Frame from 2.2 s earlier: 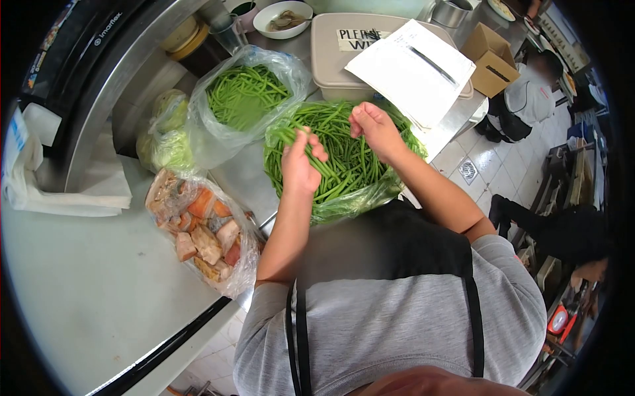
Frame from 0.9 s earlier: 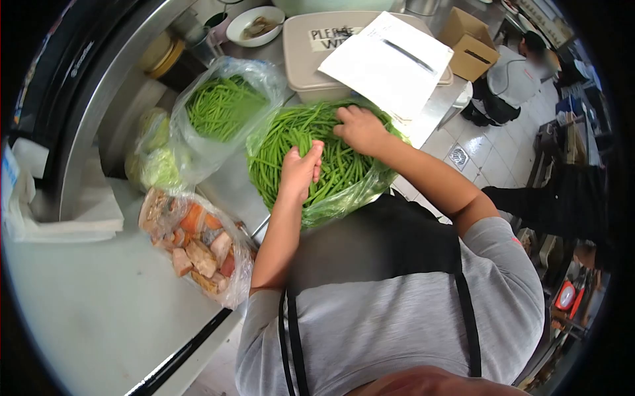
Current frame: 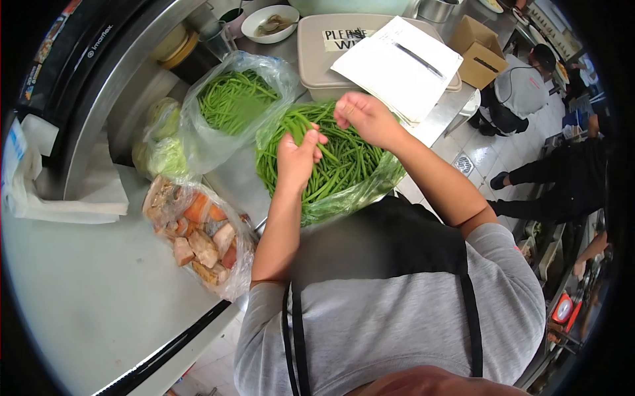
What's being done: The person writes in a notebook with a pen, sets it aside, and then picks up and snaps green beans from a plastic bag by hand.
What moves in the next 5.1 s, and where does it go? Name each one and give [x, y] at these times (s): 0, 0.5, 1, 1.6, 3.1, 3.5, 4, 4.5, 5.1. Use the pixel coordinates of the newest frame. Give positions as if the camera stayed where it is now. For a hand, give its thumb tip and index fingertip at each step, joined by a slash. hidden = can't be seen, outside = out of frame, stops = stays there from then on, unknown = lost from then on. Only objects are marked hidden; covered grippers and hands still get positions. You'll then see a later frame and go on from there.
bunch of green beans: [303, 135] [294, 139] [279, 144] [292, 140] [286, 142] [300, 136] [312, 151] [297, 148] [283, 146]
left hand: [315, 130]/[316, 128] [302, 130]/[306, 129] [288, 130]/[288, 128] [298, 126]/[298, 123] [302, 135]/[299, 137] [316, 132]/[317, 129] [325, 142]/[324, 140] [303, 129]/[305, 129] [297, 145]/[292, 144]
right hand: [333, 111]/[335, 121] [335, 131]/[341, 132] [318, 131]/[320, 126] [320, 141]/[325, 139] [329, 128]/[330, 125] [315, 122]/[312, 122] [335, 126]/[336, 123] [327, 143]/[329, 144] [317, 150]/[319, 147]

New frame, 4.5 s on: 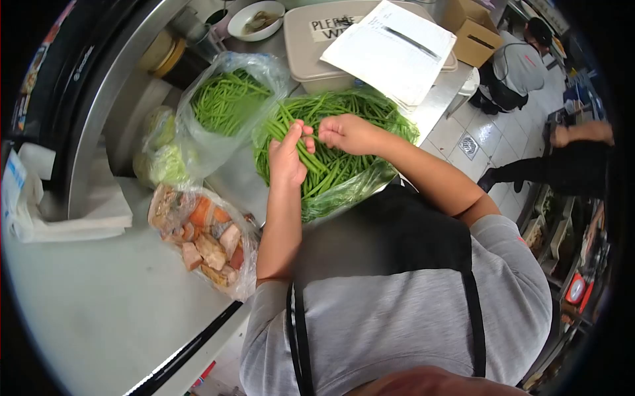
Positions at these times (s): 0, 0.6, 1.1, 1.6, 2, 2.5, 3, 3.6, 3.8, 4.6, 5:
bunch of green beans: [292, 143] [279, 142] [265, 129] [267, 128] [262, 138] [276, 126] [271, 136] [264, 133] [278, 119] [243, 131] [228, 146]
left hand: [296, 124]/[298, 123] [293, 139]/[288, 139] [279, 118]/[278, 118] [272, 110]/[271, 109] [265, 120]/[263, 120] [293, 122]/[294, 119] [274, 120]/[275, 117] [277, 121]/[277, 120] [295, 115]/[295, 110] [251, 112]/[250, 111] [232, 129]/[230, 128]
right hand: [322, 135]/[325, 136] [314, 143]/[317, 139] [308, 141]/[311, 141] [298, 127]/[301, 129] [300, 132]/[303, 131] [303, 109]/[304, 105] [301, 128]/[307, 135] [299, 122]/[295, 120] [296, 105]/[295, 101] [295, 118]/[300, 118] [271, 143]/[280, 140]

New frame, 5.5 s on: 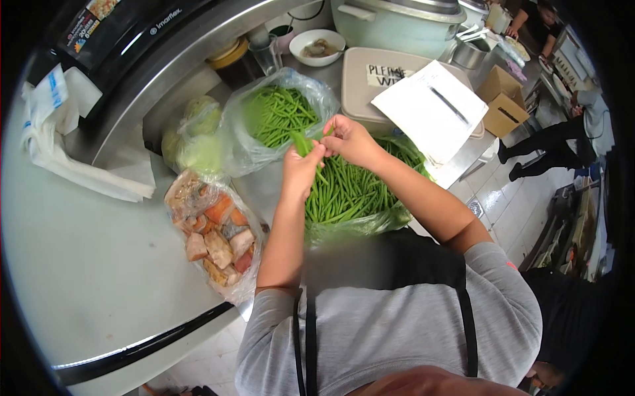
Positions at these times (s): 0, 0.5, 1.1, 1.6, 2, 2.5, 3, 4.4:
bunch of green beans: [305, 148] [330, 134] [321, 151] [300, 147] [333, 152] [328, 146] [300, 155] [337, 149]
left hand: [321, 144]/[317, 144] [337, 138]/[329, 129] [325, 130]/[325, 127] [314, 134]/[314, 134] [350, 155]/[351, 150] [344, 147]/[343, 145] [303, 136]/[304, 134] [357, 154]/[359, 153]
right hand: [323, 141]/[325, 134] [366, 126]/[361, 119] [353, 152]/[349, 161] [337, 194]/[341, 190] [354, 135]/[354, 136] [368, 125]/[372, 131] [371, 126]/[366, 127] [361, 141]/[366, 143]

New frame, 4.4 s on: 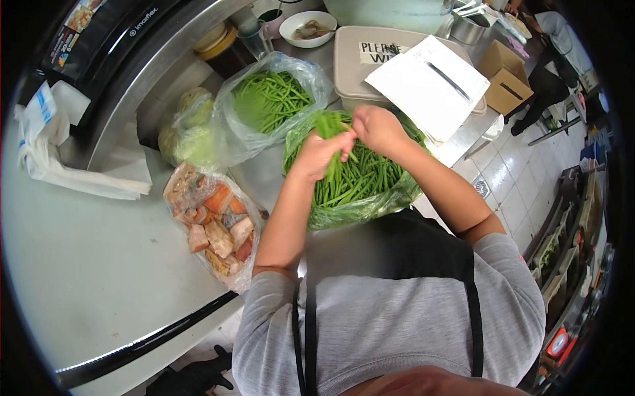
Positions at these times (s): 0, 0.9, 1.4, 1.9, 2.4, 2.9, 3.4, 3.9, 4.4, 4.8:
bunch of green beans: hidden [347, 140] [354, 131] [309, 121] [326, 129] [288, 133] [336, 133] [324, 126] [321, 120] [340, 122]
left hand: [350, 134]/[352, 134] [346, 141]/[347, 142] [341, 117]/[350, 134] [273, 98]/[300, 117] [282, 121]/[324, 133] [245, 121]/[280, 123] [348, 130]/[353, 135] [337, 126]/[343, 135] [318, 107]/[326, 112] [348, 118]/[352, 124]
right hand: [355, 121]/[360, 122] [354, 145]/[362, 140] [368, 118]/[369, 138] [346, 139]/[349, 142] [346, 119]/[349, 128] [362, 118]/[369, 127] [348, 118]/[349, 117] [357, 116]/[358, 111] [354, 140]/[355, 150] [377, 150]/[385, 148]

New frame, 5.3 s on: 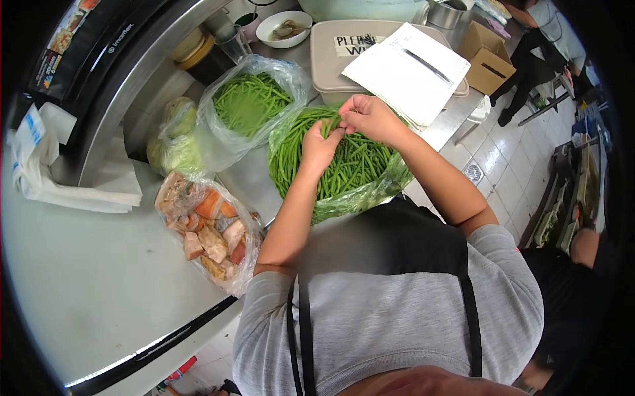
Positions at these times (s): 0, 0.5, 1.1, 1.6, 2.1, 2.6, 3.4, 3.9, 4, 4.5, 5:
bunch of green beans: [329, 127] [318, 125] [308, 126] [325, 124] [302, 124] [308, 124] [315, 129] [276, 120] [276, 119] [261, 132] [294, 122]
left hand: [341, 128]/[337, 123] [334, 123]/[331, 126] [317, 112]/[319, 115] [337, 125]/[338, 126] [314, 119]/[316, 122] [323, 119]/[325, 124] [324, 120]/[328, 122] [278, 107]/[285, 105] [281, 108]/[287, 106] [265, 120]/[269, 125] [307, 115]/[312, 115]
right hand: [346, 115]/[343, 116] [350, 106]/[355, 108] [344, 126]/[346, 131] [361, 140]/[362, 137] [338, 135]/[338, 133] [346, 121]/[342, 126] [346, 107]/[346, 121] [326, 128]/[329, 137] [323, 119]/[326, 130] [301, 127]/[312, 126] [306, 98]/[306, 105]

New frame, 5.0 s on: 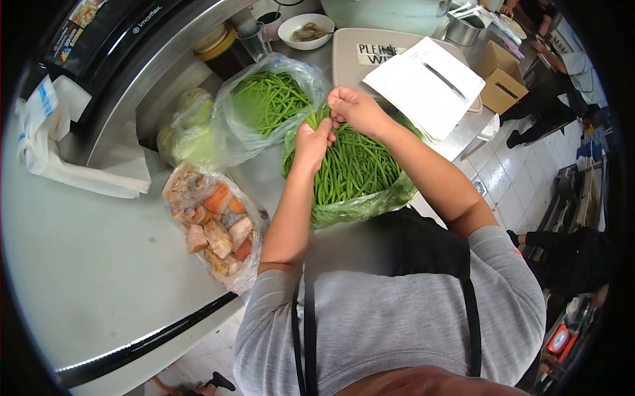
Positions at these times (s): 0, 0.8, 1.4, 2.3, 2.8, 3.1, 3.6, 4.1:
bunch of green beans: [315, 124] [285, 128] [307, 117] [319, 118] [321, 118] [305, 116] [296, 127] [279, 129]
left hand: [328, 118]/[332, 119] [279, 107]/[287, 110] [323, 115]/[323, 114] [333, 117]/[332, 117] [334, 120]/[333, 119] [318, 113]/[321, 113] [298, 107]/[301, 105] [278, 107]/[282, 105]
right hand: [329, 102]/[328, 109] [333, 129]/[340, 126] [331, 112]/[334, 112] [339, 118]/[342, 120] [345, 107]/[350, 103] [344, 130]/[346, 134] [343, 121]/[343, 133] [321, 143]/[313, 141]

